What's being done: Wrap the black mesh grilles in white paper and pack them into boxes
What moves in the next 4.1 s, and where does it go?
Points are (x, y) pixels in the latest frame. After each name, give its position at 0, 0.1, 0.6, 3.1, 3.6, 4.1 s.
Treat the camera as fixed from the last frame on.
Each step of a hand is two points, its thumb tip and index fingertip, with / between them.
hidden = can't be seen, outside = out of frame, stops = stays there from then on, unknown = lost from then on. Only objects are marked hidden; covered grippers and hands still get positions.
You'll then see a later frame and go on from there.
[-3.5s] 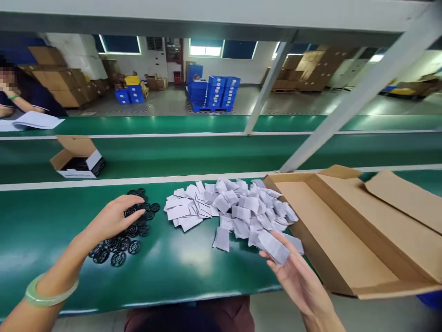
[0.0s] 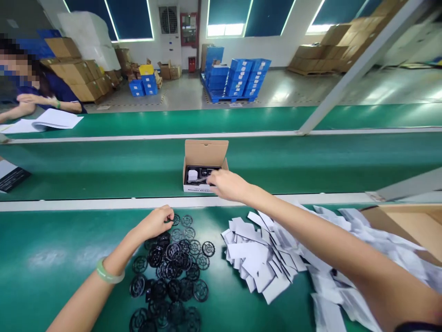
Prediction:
left hand: (172, 223)/(173, 221) (175, 225)/(177, 217) (179, 226)/(179, 217) (54, 176)/(52, 175) (65, 163)/(63, 166) (70, 168)/(75, 172)
right hand: (214, 190)/(211, 187) (235, 220)/(231, 212) (274, 234)/(267, 227) unknown

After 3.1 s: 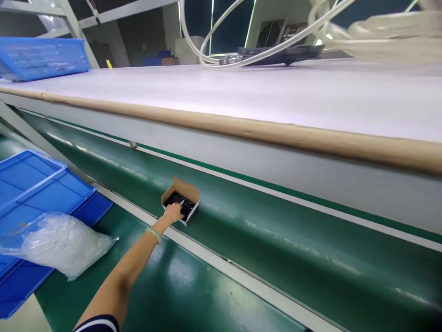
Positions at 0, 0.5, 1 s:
left hand: (183, 215)/(180, 211) (194, 207)/(191, 208) (211, 230)/(207, 228)

